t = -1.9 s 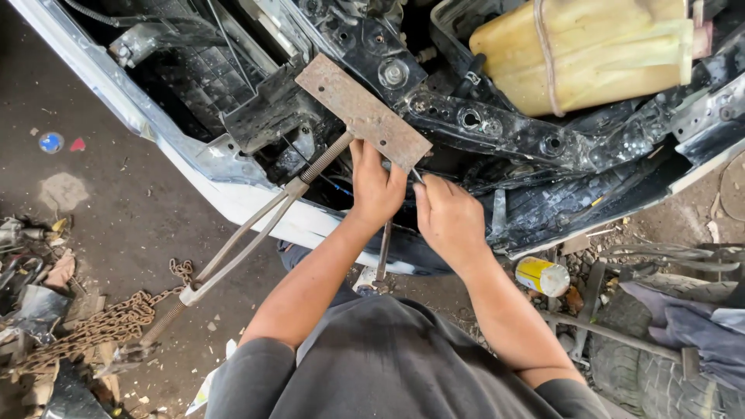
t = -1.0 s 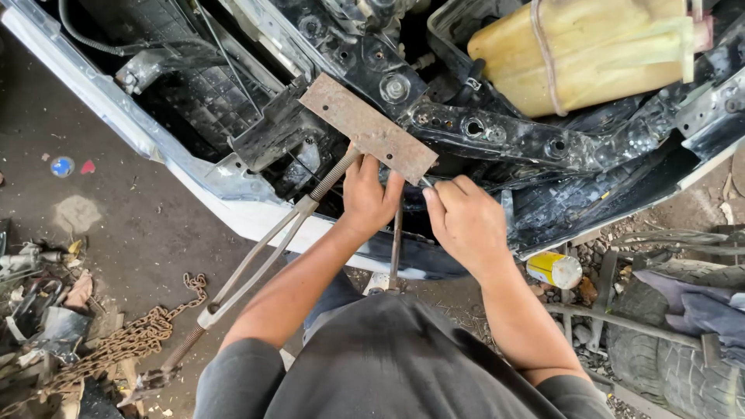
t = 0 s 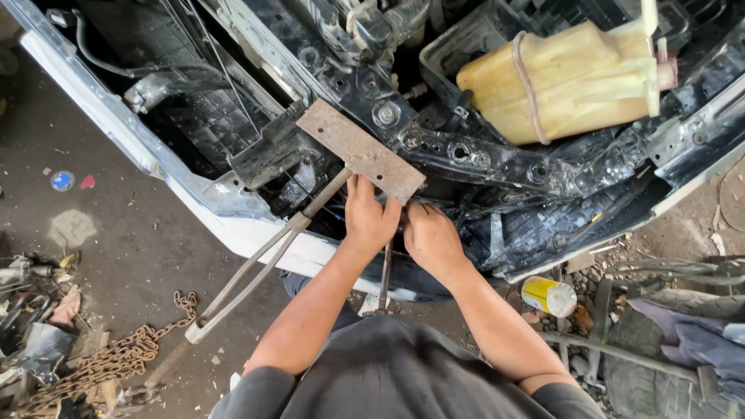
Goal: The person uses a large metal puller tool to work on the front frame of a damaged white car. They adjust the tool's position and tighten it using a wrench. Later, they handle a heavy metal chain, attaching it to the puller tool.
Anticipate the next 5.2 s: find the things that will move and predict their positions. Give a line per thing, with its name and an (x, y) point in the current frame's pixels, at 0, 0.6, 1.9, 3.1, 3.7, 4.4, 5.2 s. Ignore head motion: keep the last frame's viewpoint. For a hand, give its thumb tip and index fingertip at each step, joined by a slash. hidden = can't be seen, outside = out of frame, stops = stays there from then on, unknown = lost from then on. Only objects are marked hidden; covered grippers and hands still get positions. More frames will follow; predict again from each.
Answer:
left hand: (399, 189)/(382, 167) (401, 198)/(385, 177) (396, 191)/(384, 169) (365, 160)/(363, 151) (360, 165)/(363, 156) stops
right hand: (411, 220)/(408, 209) (379, 208)/(383, 194) (381, 209)/(384, 193) (405, 204)/(405, 199) (407, 209)/(407, 206) (395, 202)/(390, 194) (402, 201)/(398, 194)

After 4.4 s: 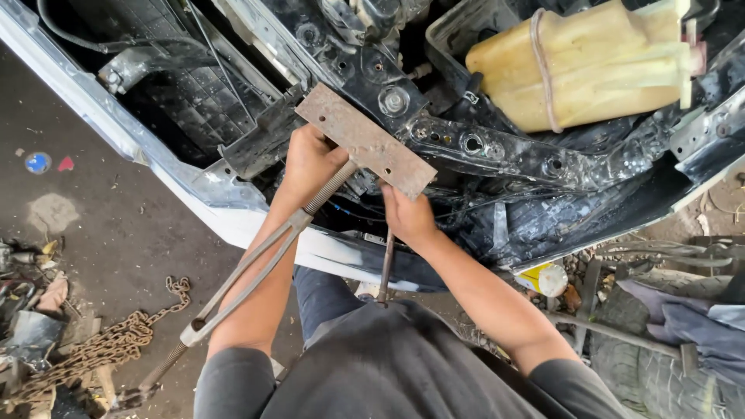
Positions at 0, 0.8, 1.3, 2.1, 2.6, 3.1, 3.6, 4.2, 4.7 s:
right hand: (389, 186)/(383, 177) (396, 184)/(392, 177) (417, 204)/(421, 204) (421, 210)/(420, 203) (403, 205)/(403, 194) (415, 204)/(424, 203) (389, 181)/(381, 178) (398, 193)/(394, 186) (406, 187)/(399, 181)

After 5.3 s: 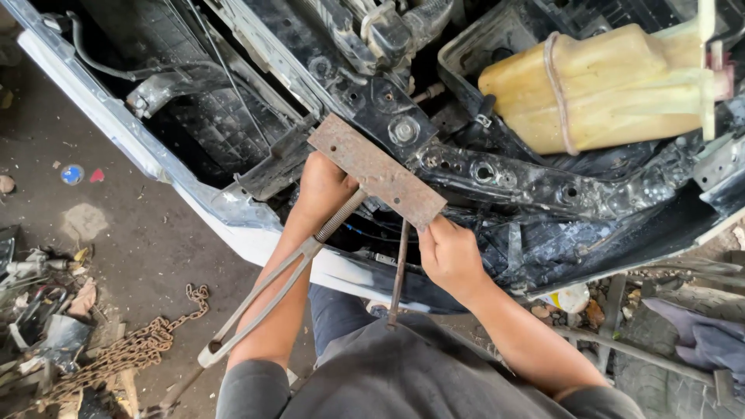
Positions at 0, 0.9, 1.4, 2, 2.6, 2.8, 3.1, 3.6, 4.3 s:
right hand: (421, 224)/(418, 217) (427, 226)/(429, 218) (397, 202)/(392, 195) (420, 222)/(425, 221) (393, 197)/(387, 191) (407, 212)/(403, 205) (422, 218)/(425, 213) (399, 201)/(395, 187) (423, 225)/(430, 224)

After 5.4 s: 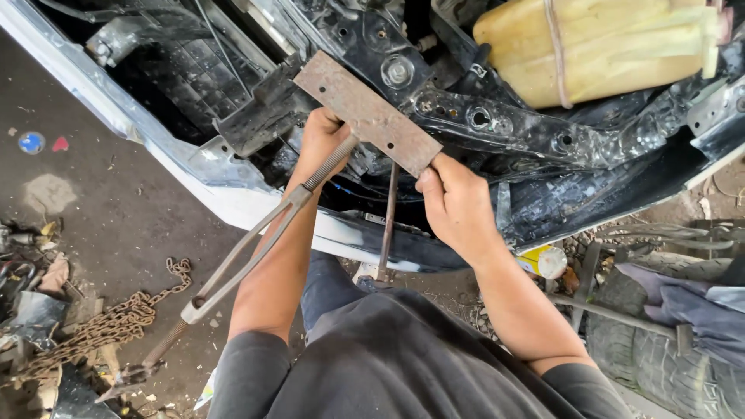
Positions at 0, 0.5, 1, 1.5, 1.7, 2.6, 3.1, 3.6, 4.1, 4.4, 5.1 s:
left hand: (365, 120)/(368, 122) (360, 130)/(366, 120) (362, 136)/(366, 126) (360, 131)/(364, 128) (363, 133)/(366, 130) (365, 142)/(369, 135) (350, 148)/(350, 134) (340, 131)/(341, 128) (357, 150)/(365, 145) (351, 141)/(360, 138) (360, 152)/(365, 144)
right hand: (422, 170)/(421, 166) (418, 183)/(424, 175) (396, 168)/(391, 155) (419, 179)/(421, 183) (419, 184)/(426, 184) (406, 188)/(402, 179) (386, 184)/(378, 170) (401, 183)/(403, 179) (392, 178)/(383, 165) (400, 181)/(397, 178) (420, 204)/(413, 195)

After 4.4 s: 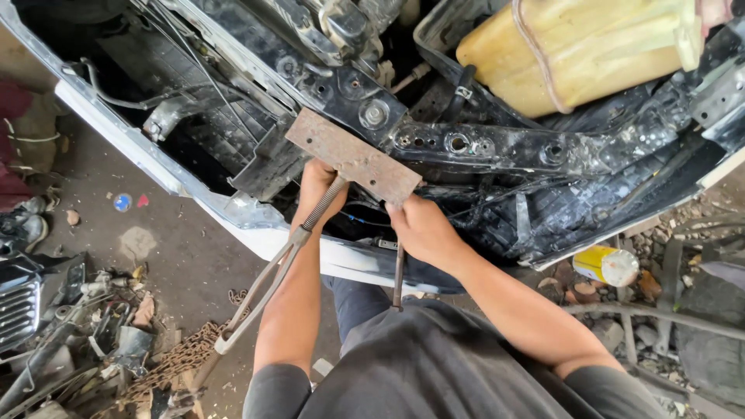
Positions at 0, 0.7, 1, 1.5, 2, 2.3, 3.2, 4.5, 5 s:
small silver wrench: hidden hidden hidden hidden hidden hidden hidden (416, 210) (402, 230)
left hand: (347, 169)/(355, 166) (354, 178)/(357, 171) (351, 172)/(354, 167) (355, 180)/(359, 172) (353, 177)/(357, 172) (357, 210)/(353, 202) (376, 202)/(366, 205) (371, 205)/(365, 211) (374, 218)/(355, 201)
right hand: (392, 204)/(390, 202) (406, 226)/(400, 217) (401, 215)/(396, 222) (396, 219)/(392, 213) (393, 206)/(386, 197) (390, 209)/(393, 208) (420, 208)/(411, 212) (419, 214)/(407, 199) (427, 212)/(417, 206)

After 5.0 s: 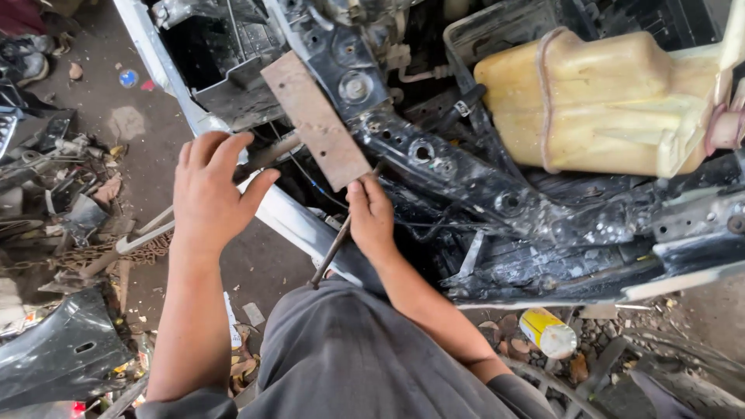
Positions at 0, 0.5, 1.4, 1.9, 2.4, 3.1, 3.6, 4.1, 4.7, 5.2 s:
long steel bar tool: (336, 243) (336, 243) (346, 218) (379, 123) (395, 24) (403, 40) (389, 13) (375, 1) (434, 56) (424, 46)
small silver wrench: (312, 194) (275, 212) (204, 221) (192, 236) (136, 131) (189, 95) stops
left hand: (271, 169)/(252, 144) (264, 245)/(263, 213) (212, 224)/(221, 218) (183, 236)/(196, 220) (123, 134)/(141, 118) (189, 115)/(189, 97) (193, 102)/(181, 108) stops
right hand: (351, 184)/(346, 175) (302, 241)/(295, 230) (326, 232)/(333, 211) (330, 249)/(354, 219) (343, 127)/(368, 89) (337, 123)/(372, 92) (338, 116)/(357, 76) (335, 101)/(347, 53) (358, 113)/(370, 67) (344, 104)/(378, 66)

